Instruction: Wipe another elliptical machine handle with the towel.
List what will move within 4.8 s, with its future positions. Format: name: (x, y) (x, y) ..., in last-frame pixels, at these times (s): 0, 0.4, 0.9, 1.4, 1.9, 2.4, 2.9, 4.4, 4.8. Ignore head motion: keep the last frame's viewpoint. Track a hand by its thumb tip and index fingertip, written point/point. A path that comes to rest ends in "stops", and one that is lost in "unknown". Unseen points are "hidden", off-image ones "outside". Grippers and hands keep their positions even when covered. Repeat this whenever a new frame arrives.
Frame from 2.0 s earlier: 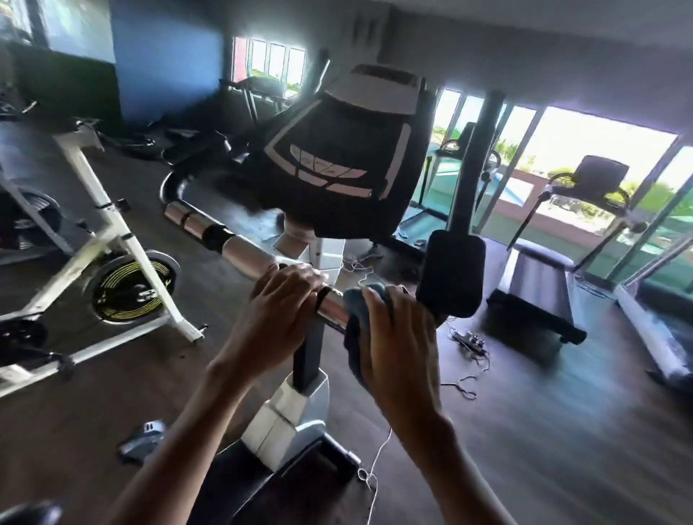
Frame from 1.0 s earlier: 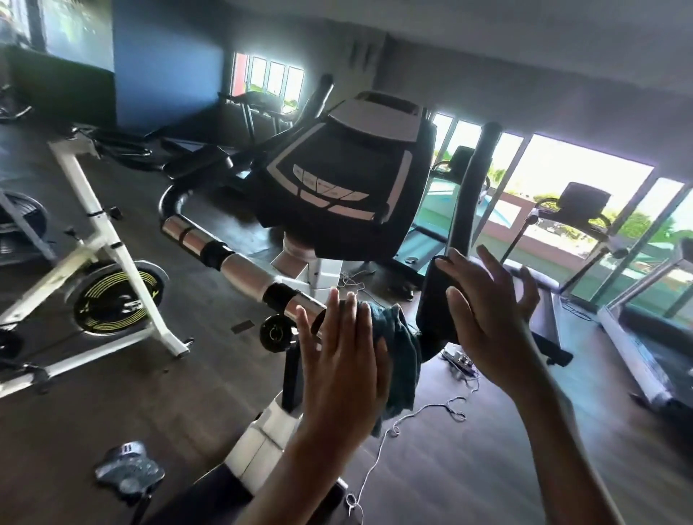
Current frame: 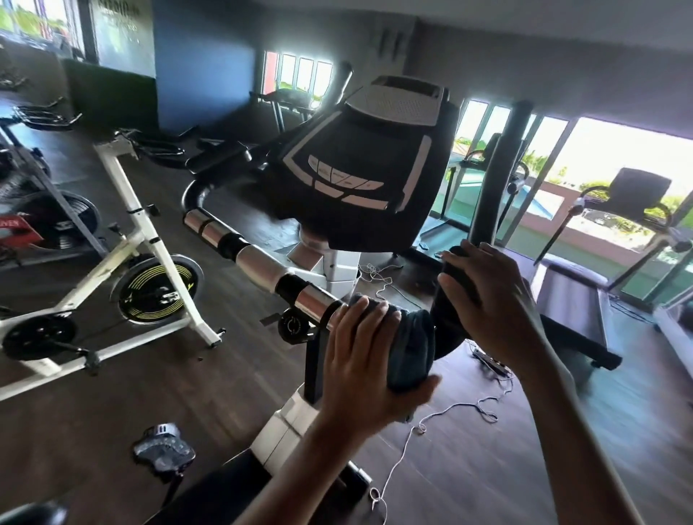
blue towel: (406, 349) (365, 321) (353, 320) (335, 311) (332, 311) (274, 272) (281, 283) (423, 457) outside
left hand: (433, 364)/(395, 314) (379, 318)/(363, 282) (369, 296)/(360, 285) (355, 299)/(346, 287) (345, 304)/(341, 288) (282, 260)/(283, 242) (287, 274)/(293, 256) (443, 442)/(441, 422) outside
right hand: (447, 274)/(444, 251) (449, 272)/(444, 251) (443, 276)/(446, 252) (441, 276)/(447, 250) (441, 276)/(447, 250) (441, 277)/(446, 250) (441, 277)/(446, 250) (508, 500)/(504, 471) outside

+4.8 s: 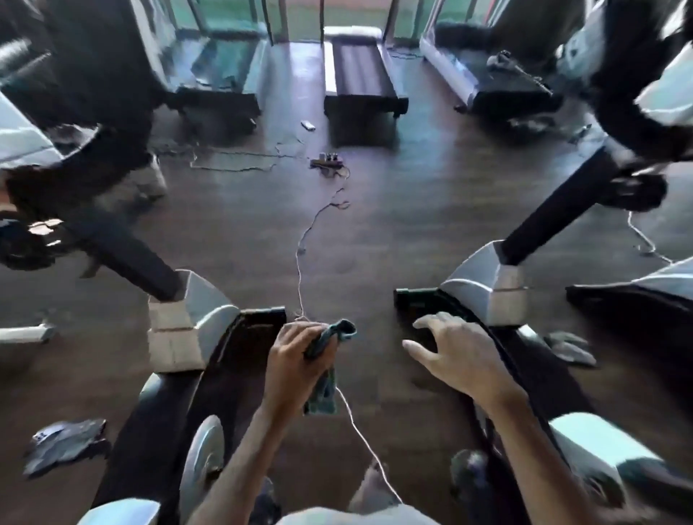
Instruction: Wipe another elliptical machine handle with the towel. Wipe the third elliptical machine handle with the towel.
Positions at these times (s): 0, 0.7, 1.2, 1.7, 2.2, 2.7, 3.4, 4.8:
blue towel: (323, 357) (489, 118) outside outside outside outside outside outside
right hand: (402, 339)/(414, 323) (671, 60)/(680, 55) (596, 20)/(640, 2) (594, 31)/(633, 7) (597, 28)/(639, 1) (596, 33)/(633, 9) (588, 13)/outside (642, 5)/(667, 1)

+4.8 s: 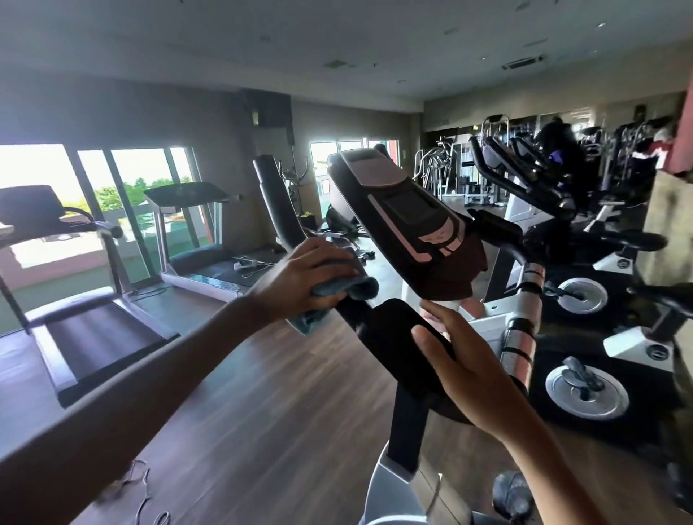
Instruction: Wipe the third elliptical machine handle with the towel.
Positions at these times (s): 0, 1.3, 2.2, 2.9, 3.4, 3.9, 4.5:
blue towel: (330, 287) (435, 349) (432, 345) (429, 341) (437, 338) (444, 355) (522, 359)
left hand: (352, 286)/(358, 265) (460, 354)/(427, 328) (460, 340)/(427, 318) (462, 340)/(422, 314) (464, 347)/(435, 317) (458, 346)/(443, 323) (555, 365)/(509, 345)
right hand: (419, 335)/(413, 300) (514, 336)/(491, 350) (508, 338)/(498, 352) (509, 338)/(499, 353) (508, 336)/(495, 351) (515, 339)/(496, 352) (557, 303)/(532, 319)

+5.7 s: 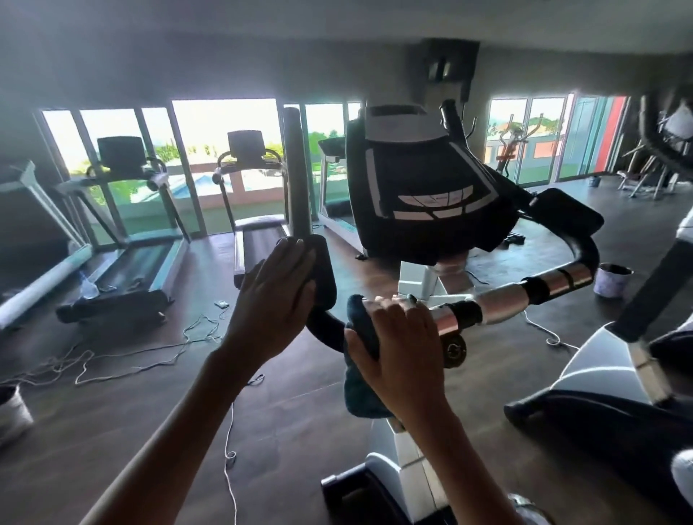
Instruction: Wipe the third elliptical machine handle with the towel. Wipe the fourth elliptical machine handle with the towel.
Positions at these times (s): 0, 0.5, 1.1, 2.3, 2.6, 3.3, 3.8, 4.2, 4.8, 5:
blue towel: (364, 352) (383, 358) (416, 341) (419, 341) (382, 354) (364, 355) (394, 400) outside (226, 467) (224, 422)
left hand: (306, 281)/(307, 256) (306, 281)/(309, 258) (309, 280)/(309, 255) (307, 281)/(306, 256) (305, 280)/(306, 257) (304, 280)/(305, 254) (292, 385)/(281, 340) outside (150, 493)/(148, 501) (159, 444)/(158, 454)
right hand: (353, 326)/(371, 312) (386, 325)/(388, 309) (411, 317)/(411, 292) (418, 300)/(417, 294) (378, 336)/(386, 311) (362, 336)/(376, 309) (398, 380)/(406, 342) outside (229, 438)/(236, 428) (229, 399)/(234, 390)

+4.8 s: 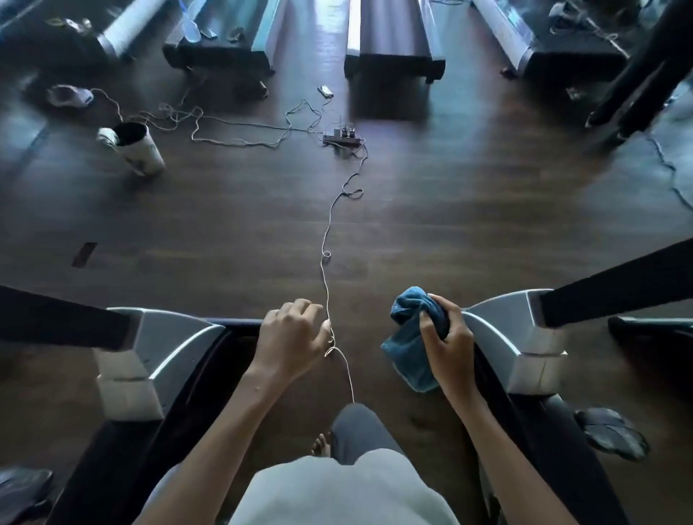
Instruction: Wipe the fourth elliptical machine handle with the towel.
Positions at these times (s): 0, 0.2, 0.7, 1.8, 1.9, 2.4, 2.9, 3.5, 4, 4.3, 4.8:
blue towel: (414, 338) (407, 280) (431, 157) (592, 101) (617, 104) outside outside outside outside outside outside
left hand: (326, 324)/(316, 322) (327, 272)/(318, 276) (364, 147)/(356, 155) (567, 85)/(563, 93) (594, 86)/(588, 95) outside outside outside outside outside outside
right hand: (425, 311)/(424, 296) (417, 256)/(419, 245) (443, 141)/(447, 138) (615, 94)/(622, 104) (641, 96)/(645, 109) outside outside outside outside outside outside

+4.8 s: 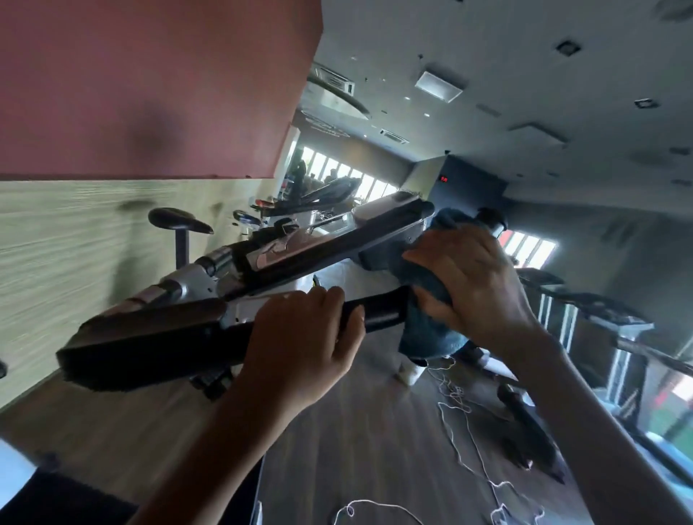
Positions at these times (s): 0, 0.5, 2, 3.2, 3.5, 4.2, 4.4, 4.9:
blue towel: (431, 287) (381, 310) (364, 308) (274, 330) (274, 331) (276, 335) (290, 312) (84, 337)
left hand: (360, 306)/(333, 326) (246, 314)/(241, 298) (234, 334)/(217, 329) (178, 344)/(207, 322) (177, 342)/(204, 321) (161, 334)/(217, 306) (77, 298)/(190, 276) (118, 324)/(143, 339)
right hand: (417, 270)/(414, 246) (374, 293)/(381, 273) (371, 305)/(374, 282) (277, 337)/(278, 306) (275, 341)/(278, 306) (277, 329)/(288, 299) (307, 288)/(306, 259) (80, 323)/(134, 301)

